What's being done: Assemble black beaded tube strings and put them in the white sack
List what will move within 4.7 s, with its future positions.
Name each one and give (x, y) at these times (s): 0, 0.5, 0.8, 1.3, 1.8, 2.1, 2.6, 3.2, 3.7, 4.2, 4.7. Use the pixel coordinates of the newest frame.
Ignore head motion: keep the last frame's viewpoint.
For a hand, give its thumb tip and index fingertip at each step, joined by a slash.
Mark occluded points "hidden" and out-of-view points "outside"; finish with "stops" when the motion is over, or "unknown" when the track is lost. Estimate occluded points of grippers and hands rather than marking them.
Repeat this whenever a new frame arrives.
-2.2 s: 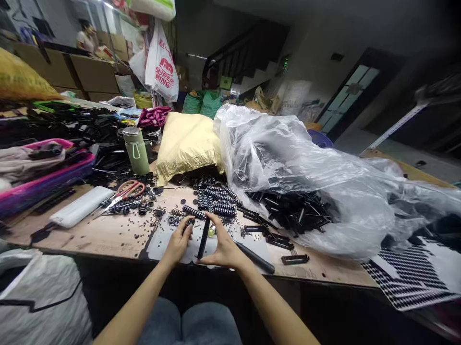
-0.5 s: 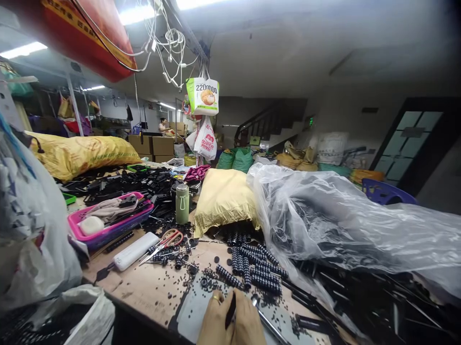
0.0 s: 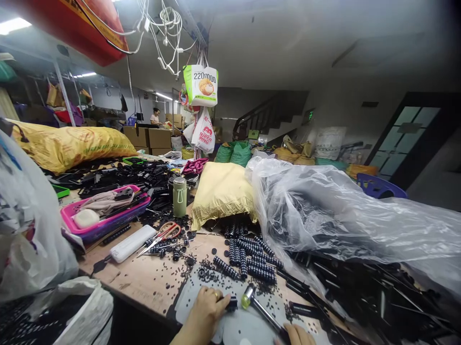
small mallet with yellow-green tip: (282, 336) (271, 328) (275, 307) (231, 312) (234, 314) (260, 326) (286, 332) stops
black beaded tube: (225, 304) (224, 303) (222, 299) (212, 304) (170, 273) hidden hidden hidden hidden hidden hidden
black plastic holder frame: (230, 306) (231, 306) (228, 303) (209, 307) (173, 274) hidden hidden hidden hidden hidden hidden
black beaded tube: hidden hidden hidden hidden hidden hidden (225, 268) (225, 268) (236, 306) (222, 301) (222, 311)
black plastic holder frame: hidden hidden hidden hidden hidden hidden hidden (299, 264) (256, 318) (242, 304) (230, 313)
left hand: (217, 305)/(231, 293) (215, 304)/(230, 294) (212, 305)/(228, 294) (241, 339)/(235, 298) (161, 288)/(175, 267) (183, 250)/(180, 243) (217, 228)/(216, 230) (221, 278)/(221, 269) (252, 322)/(240, 322) (233, 279)/(236, 278) (232, 284)/(235, 280)

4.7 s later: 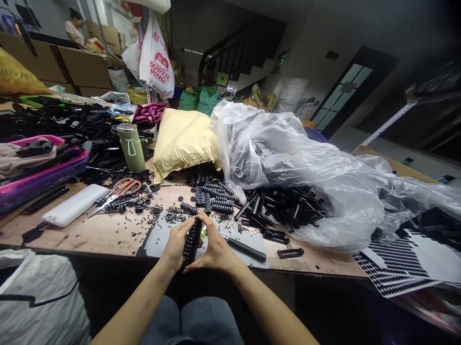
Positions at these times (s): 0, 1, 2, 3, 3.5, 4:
small mallet with yellow-green tip: (236, 244) (225, 228) (210, 244) (245, 248) stops
black beaded tube: (189, 241) (188, 232) (190, 231) hidden hidden hidden
black plastic holder frame: (196, 241) (194, 234) (194, 231) hidden hidden hidden
black beaded tube: (189, 208) (189, 208) (189, 208) (191, 206) (195, 224) (190, 236)
black plastic holder frame: hidden hidden hidden (241, 202) (203, 217) (204, 229)
left hand: (197, 221)/(200, 217) (181, 240)/(195, 231) (182, 238)/(193, 228) (196, 207)/(197, 206) (203, 224)/(200, 229) (198, 219)/(202, 219)
right hand: (187, 274)/(198, 216) (229, 237)/(226, 244) (217, 241)/(220, 251) (241, 205)/(235, 206) (217, 208)/(203, 217) (192, 252)/(210, 207)

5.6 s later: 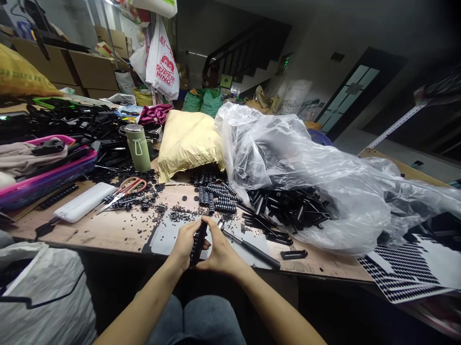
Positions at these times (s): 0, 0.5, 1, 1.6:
small mallet with yellow-green tip: (246, 246) (246, 246) (224, 241) (210, 232)
black beaded tube: (195, 243) (202, 232) (198, 231) (186, 225)
black plastic holder frame: (201, 242) (205, 234) (203, 232) (190, 226)
left hand: (204, 221)/(207, 223) (195, 240)/(205, 230) (196, 239)/(204, 228) (180, 232)/(192, 221)
right hand: (197, 268)/(202, 218) (212, 248)/(218, 223) (227, 241)/(228, 252) (220, 233)/(220, 244)

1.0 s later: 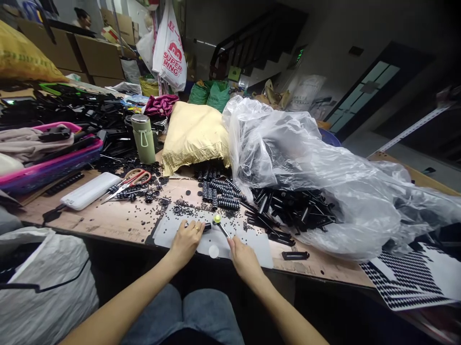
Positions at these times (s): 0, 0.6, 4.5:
small mallet with yellow-green tip: (229, 240) (218, 228) (240, 236)
black beaded tube: (201, 226) (190, 220) hidden
black plastic holder frame: (206, 228) (194, 221) hidden
left hand: (198, 234)/(207, 224) (184, 226)/(195, 216) (177, 222)/(177, 208)
right hand: (230, 239)/(230, 249) (224, 231)/(223, 241) unknown

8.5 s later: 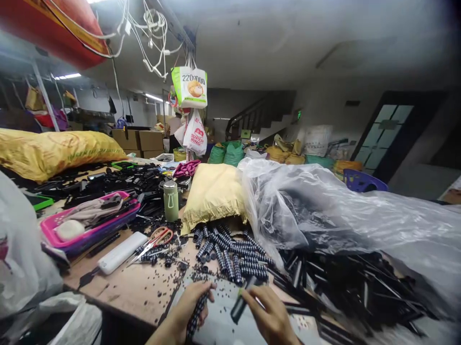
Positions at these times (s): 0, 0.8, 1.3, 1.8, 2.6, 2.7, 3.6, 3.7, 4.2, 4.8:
small mallet with yellow-green tip: (277, 323) (277, 323) (277, 323) (277, 323) (277, 323) (277, 323) (277, 323) (277, 323) (267, 315) (252, 298)
black beaded tube: (197, 312) (205, 279) (209, 279) (208, 291) (210, 310) (208, 307) (214, 302) (217, 307) (215, 303) (214, 294)
black plastic holder frame: (243, 299) hidden hidden (232, 324) (218, 312) (217, 309) (218, 306) (221, 308) (221, 304) (220, 295)
left hand: (211, 277)/(214, 285) (219, 281)/(217, 286) (215, 271)/(221, 271) (203, 306)/(207, 292) (214, 280)/(222, 278) (213, 279)/(220, 279) (218, 302)/(221, 288) (215, 311)/(222, 290) (207, 310)/(221, 301) (213, 307)/(220, 288)

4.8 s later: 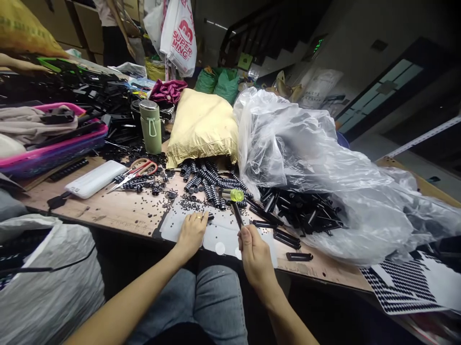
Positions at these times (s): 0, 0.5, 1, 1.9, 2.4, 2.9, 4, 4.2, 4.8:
small mallet with yellow-green tip: (239, 221) (230, 238) (205, 238) (241, 226) (243, 226) (245, 227) (261, 241) stops
black beaded tube: (204, 218) (207, 221) (191, 226) hidden hidden hidden hidden hidden hidden
black plastic holder frame: (210, 218) (212, 222) (188, 228) hidden hidden hidden hidden hidden hidden
black beaded tube: hidden hidden hidden hidden hidden hidden (191, 207) (199, 206) (199, 213)
black plastic holder frame: hidden hidden hidden hidden hidden hidden (258, 196) (227, 210) (208, 206)
left hand: (203, 226)/(209, 213) (199, 226)/(211, 216) (215, 233)/(220, 219) (185, 173)/(184, 172) (182, 152)/(179, 150) (192, 174)/(190, 160) (203, 206)/(200, 204) (214, 208)/(209, 205) (210, 208)/(207, 213)
right hand: (245, 230)/(240, 243) (237, 242)/(236, 253) (211, 241)/(210, 250) (239, 229)/(241, 224) (236, 193)/(236, 189) (238, 231)/(240, 226) (259, 199)/(256, 190) (231, 213)/(228, 203) (222, 205)/(213, 210)

